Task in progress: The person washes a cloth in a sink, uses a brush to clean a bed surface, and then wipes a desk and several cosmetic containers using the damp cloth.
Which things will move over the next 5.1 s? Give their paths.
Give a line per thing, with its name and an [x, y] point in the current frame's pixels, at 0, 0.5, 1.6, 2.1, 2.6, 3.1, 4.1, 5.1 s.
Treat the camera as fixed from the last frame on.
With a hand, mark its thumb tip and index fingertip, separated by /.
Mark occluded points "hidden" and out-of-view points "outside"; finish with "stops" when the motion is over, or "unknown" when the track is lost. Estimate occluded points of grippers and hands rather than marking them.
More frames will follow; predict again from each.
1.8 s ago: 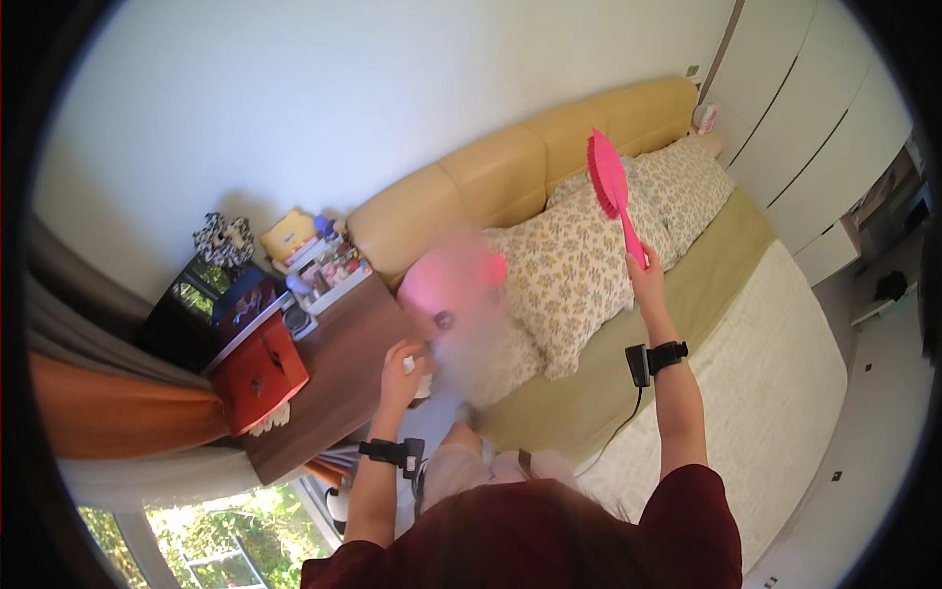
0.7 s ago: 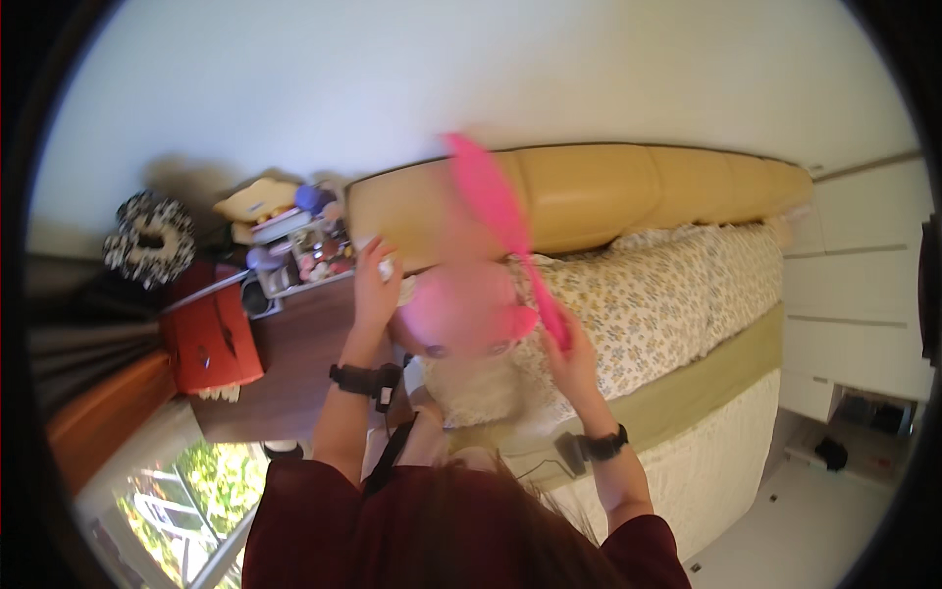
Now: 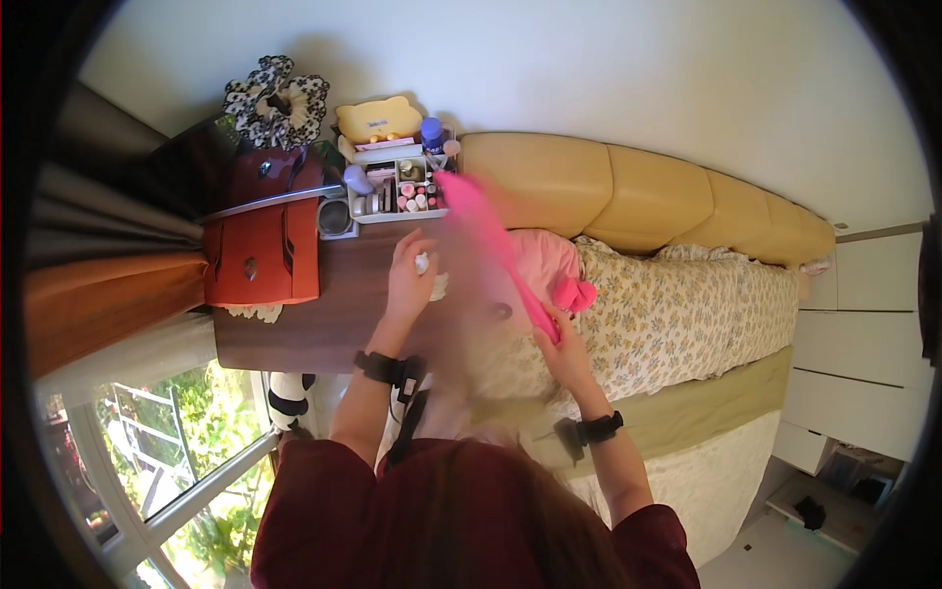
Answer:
pink bed brush: [492, 241] [657, 335] [622, 295] [686, 314] [671, 317] [653, 323] [413, 371] [276, 426]
white wipe cloth: [430, 275] [406, 341] [434, 363] [520, 320] [592, 272] [579, 274] [266, 474] [278, 488]
left hand: [432, 260]/[429, 247] [412, 321]/[412, 307] [442, 344]/[444, 330] [531, 320]/[535, 310] [598, 277]/[598, 268] [589, 280]/[581, 275] [294, 474]/[263, 469] [278, 481]/[270, 477]
right hand: [544, 330]/[556, 304] [613, 382]/[636, 371] [608, 352]/[627, 341] [646, 379]/[653, 371] [653, 367]/[658, 356] [637, 374]/[639, 362] [467, 372]/[468, 355] [362, 396]/[357, 372]

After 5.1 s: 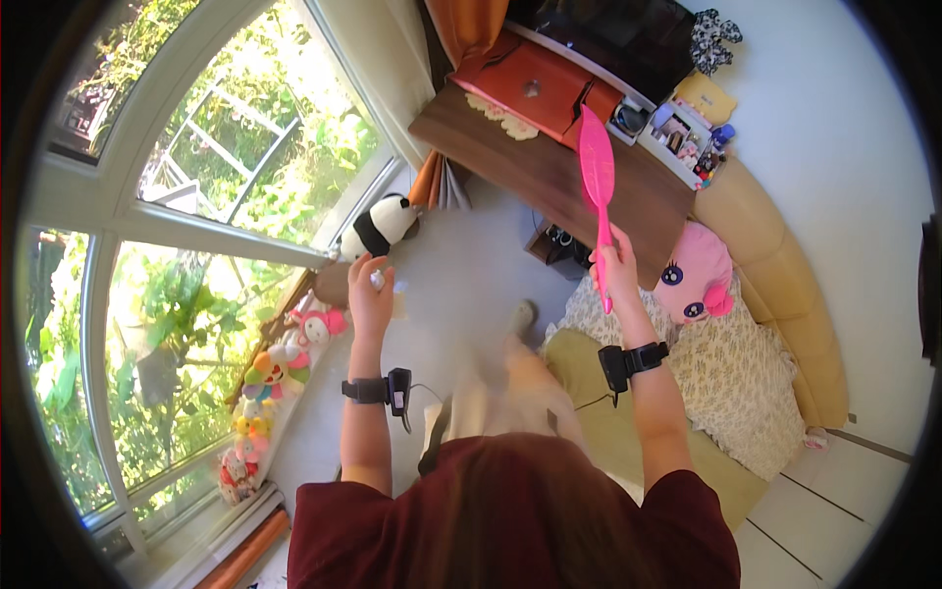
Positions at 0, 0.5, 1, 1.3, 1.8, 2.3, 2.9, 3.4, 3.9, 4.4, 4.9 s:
pink bed brush: [598, 184] [494, 103] [465, 118] [472, 143] [601, 216] [646, 290] [734, 348] [755, 376] stops
white wipe cloth: [380, 280] [410, 205] [387, 223] [368, 235] [399, 213] [490, 202] [577, 185] [655, 181] [698, 121] [667, 18] outside
left hand: [390, 271]/[382, 261] [424, 196]/[414, 187] [396, 215]/[387, 207] [378, 226]/[370, 217] [410, 212]/[408, 201] [505, 204]/[505, 193] [595, 176]/[597, 166] [670, 175]/[668, 167] [715, 93]/[710, 102] outside outside
right hand: [602, 244]/[605, 225] [515, 149]/[511, 134] [504, 159]/[496, 145] [519, 197]/[511, 179] [599, 275]/[600, 265] [628, 343]/[631, 334] [702, 360]/[715, 364] [721, 382]/[731, 382] [694, 138]/[704, 118] [672, 21]/[681, 10] outside

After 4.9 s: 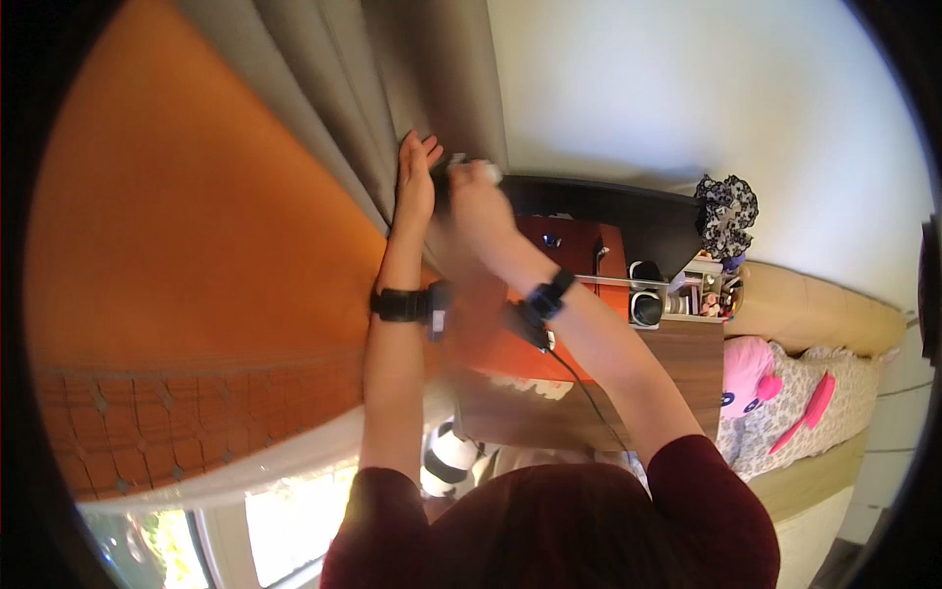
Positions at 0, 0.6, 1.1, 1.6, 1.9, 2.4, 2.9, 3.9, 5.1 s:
white wipe cloth: [478, 169] [660, 211] [613, 317] [569, 296] [466, 294] [578, 314] [532, 353] [586, 294] [601, 397]
left hand: [411, 139]/[415, 131] [386, 139]/[410, 136] [523, 244]/[511, 218] [449, 315]/[425, 296] [445, 310]/[424, 293] [447, 315]/[426, 295] [461, 317]/[441, 294] [508, 322]/[489, 301] [477, 429]/[461, 415]
right hand: [463, 195]/[462, 177] [677, 214]/[674, 188] [618, 328]/[624, 305] [542, 312]/[561, 289] [470, 326]/[472, 300] [588, 324]/[587, 301] [545, 377]/[533, 358] [585, 331]/[583, 309] [579, 433]/[593, 407]

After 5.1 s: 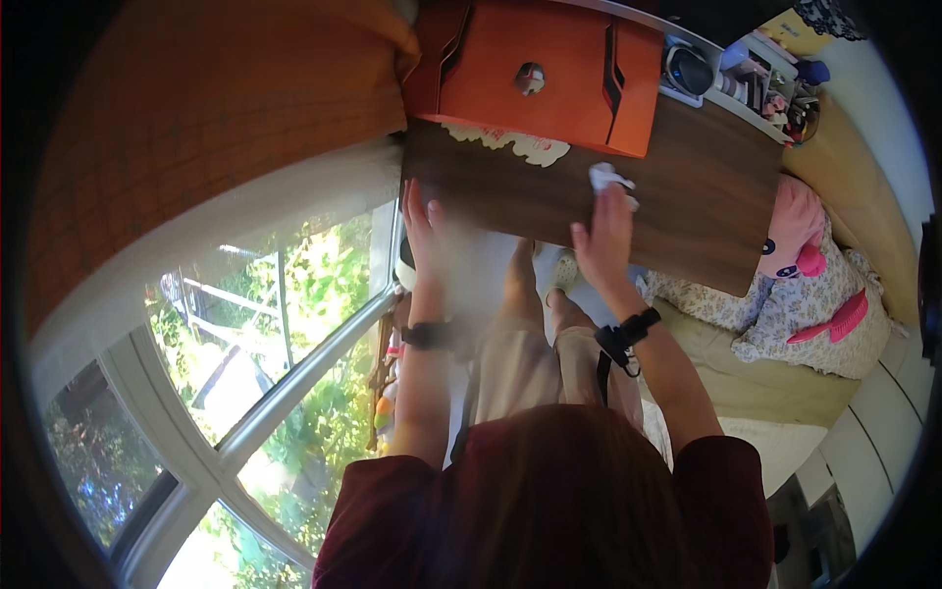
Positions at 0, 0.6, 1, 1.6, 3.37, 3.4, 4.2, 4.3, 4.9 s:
white wipe cloth: [609, 181] [434, 153] [603, 189] [691, 168] [615, 186] [619, 186] [538, 195] [517, 212] [605, 286]
left hand: [427, 204]/[410, 184] [400, 248]/[403, 231] [424, 219]/[431, 206] [568, 170]/[571, 153] [621, 172]/[624, 153] [614, 174]/[616, 155] [522, 223]/[526, 204] [505, 227]/[509, 207] [582, 261]/[593, 241]
right hand: [573, 226]/[598, 192] [414, 211]/[432, 165] [573, 233]/[599, 201] [660, 202]/[690, 177] [608, 226]/[628, 191] [611, 231]/[630, 196] [534, 240]/[542, 210] [531, 246]/[524, 222] [636, 305]/[627, 286]

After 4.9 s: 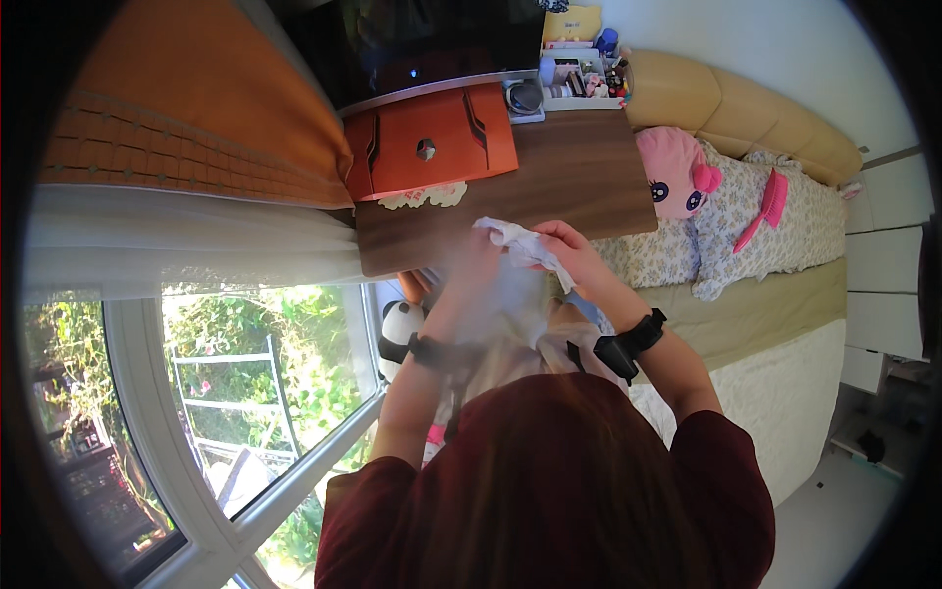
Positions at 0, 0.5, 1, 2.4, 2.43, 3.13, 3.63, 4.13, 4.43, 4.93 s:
white wipe cloth: [524, 247] [587, 181] [658, 127] [608, 118] [607, 118] [610, 120] [602, 114] [602, 114] [602, 114] [589, 142]
white wipe cloth: hidden hidden [614, 183] [604, 154] [604, 154] [604, 154] [588, 170] [596, 165] [613, 140] [591, 146]
left hand: [502, 240]/[504, 225] [535, 183]/[530, 188] [574, 163]/[572, 170] [583, 146]/[587, 149] [584, 147]/[588, 150] [547, 141]/[547, 146] [551, 200]/[551, 191] [564, 181]/[561, 181] [559, 155]/[552, 159] [548, 163]/[528, 157]
right hand: [545, 236]/[534, 231] [605, 179]/[598, 184] [646, 131]/[637, 138] [603, 151]/[602, 141] [598, 149]/[598, 140] [639, 143]/[640, 140] [601, 205]/[601, 189] [604, 208]/[601, 193] [630, 165]/[628, 166] [604, 167]/[613, 166]

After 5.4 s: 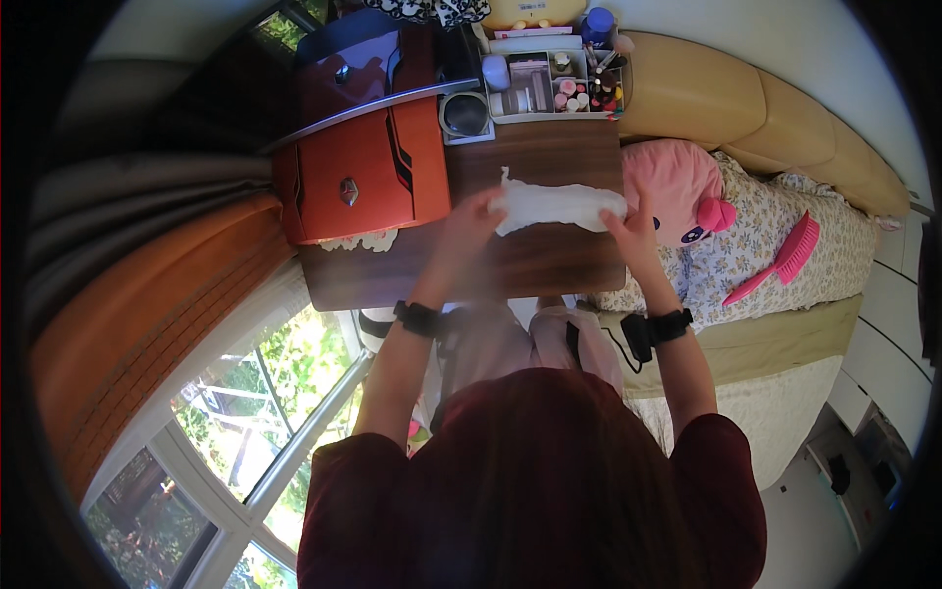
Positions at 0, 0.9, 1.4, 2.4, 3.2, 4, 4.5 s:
white wipe cloth: [559, 206] [530, 196] [580, 138] [523, 243] [570, 238] [510, 208] [506, 196]
left hand: [503, 214]/[496, 194] [482, 210]/[471, 193] [473, 203]/[465, 186] [479, 208]/[478, 196] [489, 244]/[486, 232] [497, 234]/[491, 227] unknown
right hand: [610, 208]/[613, 191] [533, 219]/[543, 188] [582, 157]/[594, 130] [501, 278]/[498, 247] [581, 250]/[573, 229] [536, 212]/[523, 194] [532, 201]/[518, 183]

